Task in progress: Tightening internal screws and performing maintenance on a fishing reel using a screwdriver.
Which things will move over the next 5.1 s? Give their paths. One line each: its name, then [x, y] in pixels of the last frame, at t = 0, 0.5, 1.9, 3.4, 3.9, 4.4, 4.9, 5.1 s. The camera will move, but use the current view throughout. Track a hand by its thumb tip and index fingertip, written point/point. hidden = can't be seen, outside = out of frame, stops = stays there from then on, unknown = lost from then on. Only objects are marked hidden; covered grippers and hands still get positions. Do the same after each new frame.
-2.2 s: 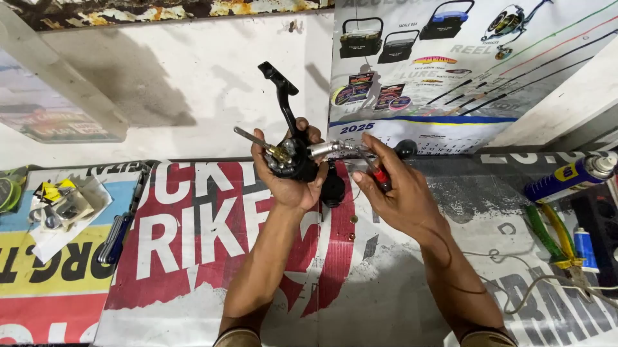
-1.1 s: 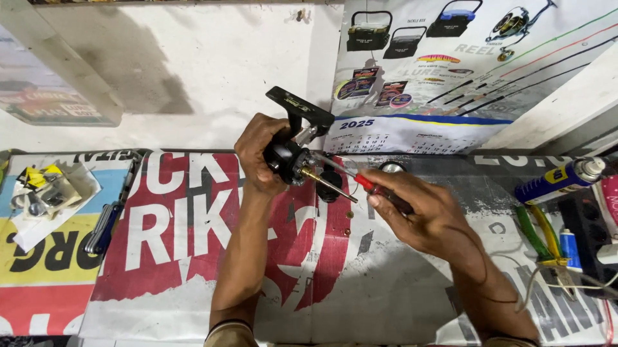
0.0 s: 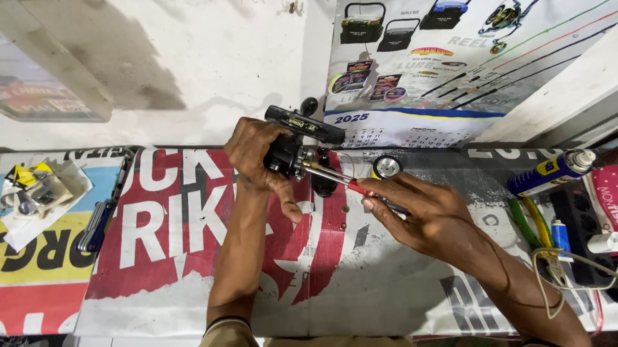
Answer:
black fishing reel body: [285, 155] [283, 154] [287, 147] [292, 147] stops
screwdriver with red collar: [356, 187] [354, 188] [361, 170] [344, 163] [336, 163] [339, 156] stops
left hand: [297, 222]/[291, 139] [301, 218]/[285, 140] [302, 204]/[281, 119] [288, 136]/[281, 123] stops
right hand: [374, 200]/[356, 188] [374, 202]/[356, 180] [361, 188]/[399, 178] [378, 185]/[379, 134] [379, 199]/[354, 155] [368, 185]/[375, 105] [365, 198]/[346, 129] [372, 190]/[347, 134]

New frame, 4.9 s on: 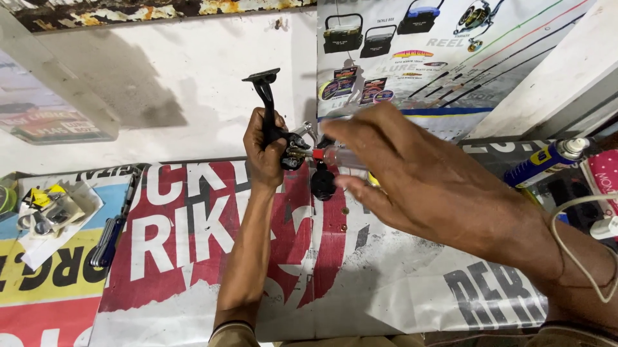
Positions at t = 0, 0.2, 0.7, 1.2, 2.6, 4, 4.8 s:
screwdriver with red collar: [318, 154] [318, 154] [321, 151] [319, 149] [331, 151] [290, 178] [293, 183]
left hand: [281, 140]/[278, 130] [278, 141]/[277, 129] [275, 140]/[271, 129] [275, 138]/[272, 128] [267, 135]/[270, 130] [280, 137]/[285, 129] [283, 138]/[287, 133]
right hand: [347, 190]/[323, 128] [353, 183]/[326, 133] [349, 169]/[355, 134] [385, 158]/[337, 142] [355, 161]/[357, 150] [313, 160]/[313, 159] [308, 164]/[310, 153]

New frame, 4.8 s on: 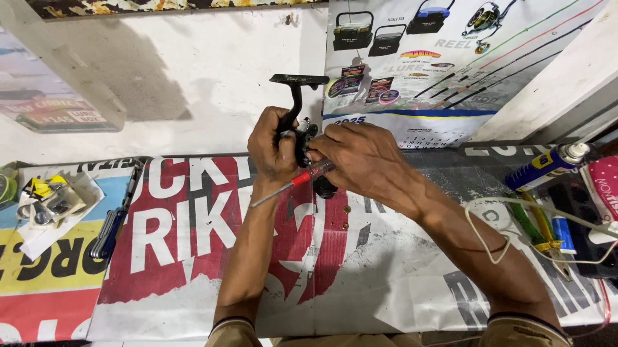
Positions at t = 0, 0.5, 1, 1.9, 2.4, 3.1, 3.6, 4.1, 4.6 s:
black fishing reel body: [296, 143] [298, 143] [296, 140] [296, 139] [297, 139] [293, 143] [272, 184] [272, 199] [272, 201]
screwdriver with red collar: [300, 179] [301, 170] [302, 165] [301, 161] [300, 161] [297, 166] [285, 222] [286, 233] [322, 210]
left hand: [292, 134]/[295, 129] [293, 135]/[295, 129] [292, 134]/[295, 127] [292, 133]/[296, 127] [293, 132]/[296, 127] [290, 139]/[293, 133] [268, 180]/[270, 173] [273, 198]/[270, 188] [270, 200]/[270, 189]
right hand: [316, 160]/[318, 150] [323, 166]/[316, 153] [322, 162]/[315, 148] [320, 161]/[316, 149] [321, 160]/[313, 149] [320, 166]/[308, 156] [296, 212]/[285, 202] [299, 221]/[292, 217] [327, 222]/[331, 201]

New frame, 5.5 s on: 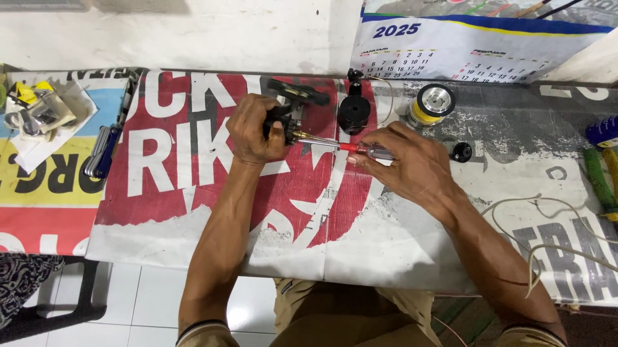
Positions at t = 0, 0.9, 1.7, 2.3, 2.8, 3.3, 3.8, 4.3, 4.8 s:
black fishing reel body: [282, 125] [288, 135] [267, 126] [284, 122] [232, 113] [228, 115] [246, 127] [268, 138] [272, 138]
screwdriver with red collar: [349, 147] [338, 115] [356, 109] [322, 131] [318, 161] [294, 217] [305, 180] [330, 147] [329, 149]
left hand: [279, 123]/[280, 113] [254, 116]/[288, 112] [250, 130]/[246, 104] [280, 140]/[257, 108] [201, 112]/[212, 96] [200, 111]/[214, 94] [226, 118]/[227, 102] [257, 131]/[261, 117] [257, 130]/[262, 118]
right hand: [355, 158]/[362, 145] [348, 120]/[349, 119] [347, 132]/[343, 142] [316, 127]/[303, 134] [319, 180]/[321, 183] [302, 227]/[302, 214] [311, 185]/[303, 180] [354, 162]/[338, 140] [348, 161]/[333, 145]

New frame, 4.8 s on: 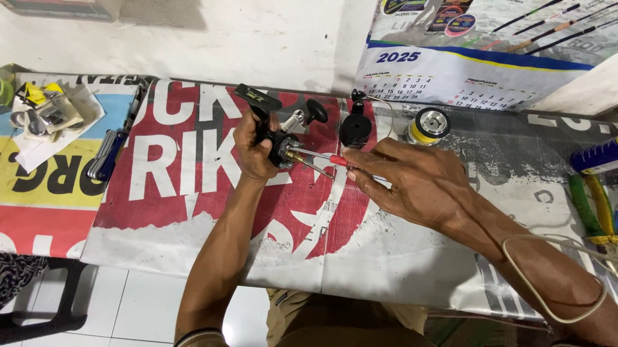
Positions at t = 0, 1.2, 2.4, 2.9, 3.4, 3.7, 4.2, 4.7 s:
screwdriver with red collar: [339, 160] [349, 162] [341, 149] [340, 146] stops
left hand: [267, 140]/[271, 128] [277, 142]/[283, 134] [267, 139]/[274, 129] [267, 136]/[259, 112] [266, 133]/[269, 123] [265, 134]/[268, 117] [267, 132]/[271, 124] [266, 132]/[261, 111]
right hand: [356, 172]/[342, 156] [362, 168]/[352, 144] [349, 157]/[370, 141] [345, 166]/[368, 135] [347, 160]/[372, 132] [348, 160]/[372, 133] [345, 163]/[370, 125] [347, 158]/[371, 128]

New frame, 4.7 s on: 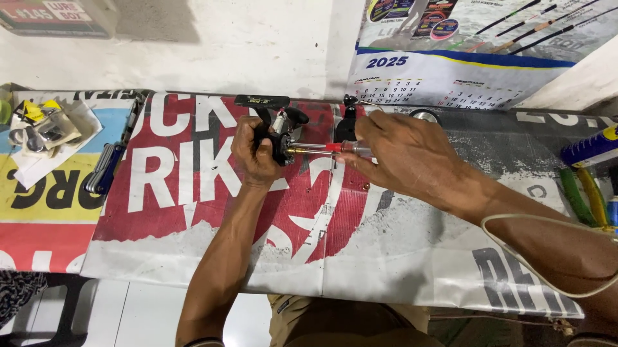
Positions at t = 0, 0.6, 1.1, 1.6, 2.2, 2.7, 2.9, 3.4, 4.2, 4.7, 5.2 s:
screwdriver with red collar: [334, 147] [332, 144] [334, 146] [333, 144] [333, 137] [283, 166] [278, 164] [273, 163] [272, 159] [272, 154] [330, 132]
left hand: [262, 139]/[256, 118] [260, 137]/[261, 126] [260, 138]/[249, 121] [257, 137]/[244, 121] [254, 133]/[259, 133] [263, 136]/[265, 132] [261, 136]/[265, 132] [262, 136]/[264, 132] [260, 135]/[263, 130] [259, 134]/[267, 131] [263, 128]/[255, 124]
right hand: [342, 160]/[364, 130] [341, 151]/[362, 130] [348, 157]/[358, 133] [340, 156]/[355, 135] [351, 148]/[352, 129] [301, 157]/[295, 147] [295, 154]/[292, 146] [289, 152]/[296, 146] [291, 153]/[294, 144] [289, 156]/[288, 140] [343, 137]/[348, 123]

